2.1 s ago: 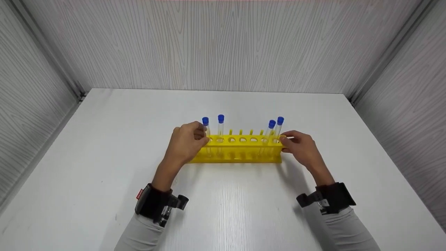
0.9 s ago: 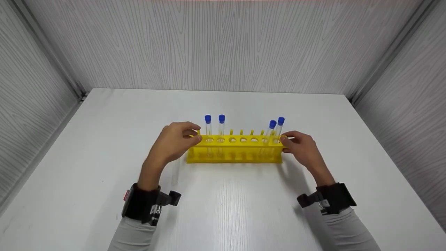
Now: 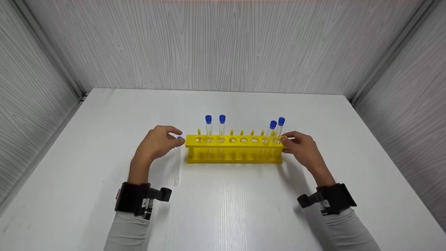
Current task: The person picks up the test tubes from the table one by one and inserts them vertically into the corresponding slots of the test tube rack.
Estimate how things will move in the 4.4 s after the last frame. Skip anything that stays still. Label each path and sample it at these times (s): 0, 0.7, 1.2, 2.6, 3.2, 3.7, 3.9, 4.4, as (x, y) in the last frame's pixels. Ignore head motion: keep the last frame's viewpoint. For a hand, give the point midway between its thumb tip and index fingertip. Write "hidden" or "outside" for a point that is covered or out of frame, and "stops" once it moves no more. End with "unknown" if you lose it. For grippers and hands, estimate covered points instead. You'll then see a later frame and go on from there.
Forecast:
left hand: (180, 134) (177, 143) (177, 145) stops

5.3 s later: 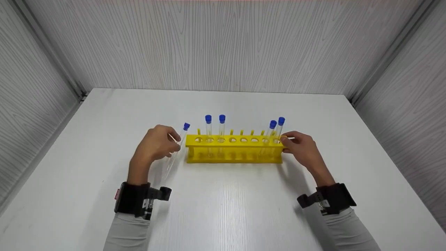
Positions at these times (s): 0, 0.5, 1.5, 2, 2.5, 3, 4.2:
clear test tube with blue cap: (176, 151) (179, 150) (186, 134) (185, 127) (184, 119) (187, 122) (197, 132)
left hand: (177, 141) (180, 141) (182, 127) (182, 121) (179, 115) (182, 117) (194, 122)

